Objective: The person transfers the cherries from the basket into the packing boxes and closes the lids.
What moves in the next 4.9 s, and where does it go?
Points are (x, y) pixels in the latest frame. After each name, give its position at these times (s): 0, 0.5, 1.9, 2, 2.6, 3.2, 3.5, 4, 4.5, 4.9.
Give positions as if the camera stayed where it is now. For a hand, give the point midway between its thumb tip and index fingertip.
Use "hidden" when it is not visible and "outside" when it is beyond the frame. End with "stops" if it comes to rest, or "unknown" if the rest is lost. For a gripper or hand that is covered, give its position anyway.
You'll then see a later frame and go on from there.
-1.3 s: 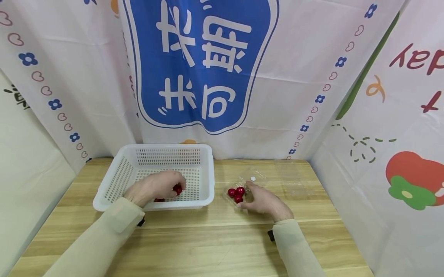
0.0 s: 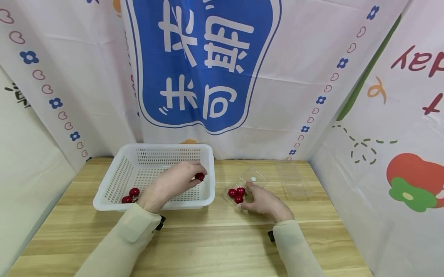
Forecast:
red cherry: (200, 177) (213, 177) hidden hidden hidden hidden hidden (239, 192) stops
left hand: (197, 179) (210, 178) (227, 184) (228, 184) (230, 184) (229, 188) (228, 199) (231, 215) stops

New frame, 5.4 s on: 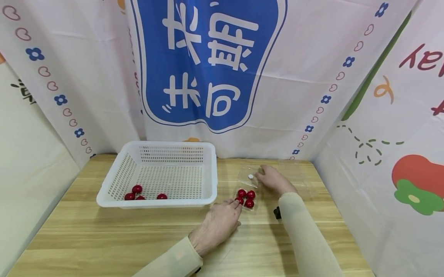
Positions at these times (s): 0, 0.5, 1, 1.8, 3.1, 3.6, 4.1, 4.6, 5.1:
clear plastic clamshell box with sticker: (247, 191) (247, 189) (248, 185) (249, 182) (248, 186) stops
left hand: (234, 214) (235, 213) (236, 212) (239, 204) (242, 198) (240, 201) stops
right hand: (251, 169) (252, 163) (253, 159) (256, 165) (253, 184) (253, 186) (254, 189) stops

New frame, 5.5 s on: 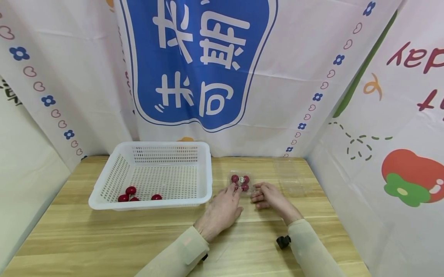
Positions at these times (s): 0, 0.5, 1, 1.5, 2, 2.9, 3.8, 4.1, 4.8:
left hand: (235, 198) (236, 187) (232, 184) (230, 183) (230, 180) (229, 184) stops

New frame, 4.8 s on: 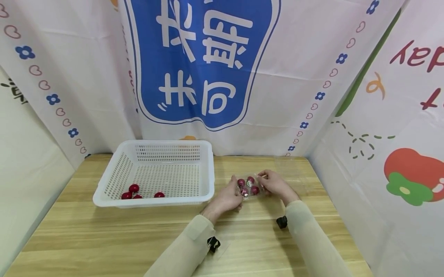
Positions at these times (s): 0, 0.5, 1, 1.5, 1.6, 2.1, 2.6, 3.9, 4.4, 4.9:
clear plastic clamshell box with sticker: (248, 186) (250, 189) (252, 191) (253, 192) (253, 192) (251, 191) (252, 189) (236, 174) (229, 163) (227, 162)
left hand: (231, 186) (233, 184) (232, 185) (233, 183) (233, 183) (235, 184) (240, 192) (231, 205) (226, 213) (226, 213)
right hand: (251, 178) (248, 178) (248, 181) (247, 181) (247, 181) (251, 182) (252, 181) (234, 174) (227, 165) (225, 162)

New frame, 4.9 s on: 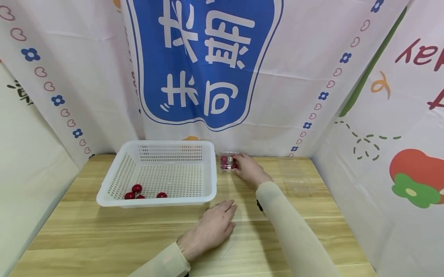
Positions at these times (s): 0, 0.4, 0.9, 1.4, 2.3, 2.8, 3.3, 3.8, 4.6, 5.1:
empty clear plastic clamshell box: (296, 176) (296, 176) (296, 176) (296, 176) (292, 182) (287, 187) (280, 190) (265, 195) (257, 196) (248, 194)
left hand: (229, 214) (229, 214) (232, 216) (237, 222) unknown
right hand: (227, 163) (236, 162) (259, 164) (277, 169) (279, 179) (273, 181) (267, 184) (251, 185) (243, 183) (243, 193)

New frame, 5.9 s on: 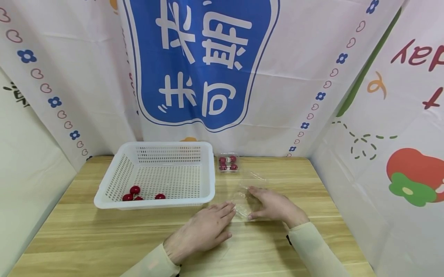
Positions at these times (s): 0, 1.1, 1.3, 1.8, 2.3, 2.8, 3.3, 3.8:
red cherry: (160, 197) (160, 197) (160, 197) (160, 197) (161, 195) (163, 191) (171, 183) (182, 179)
left hand: (227, 222) (186, 185) (178, 183) (163, 189) (156, 199) (160, 195) (169, 186) (179, 182)

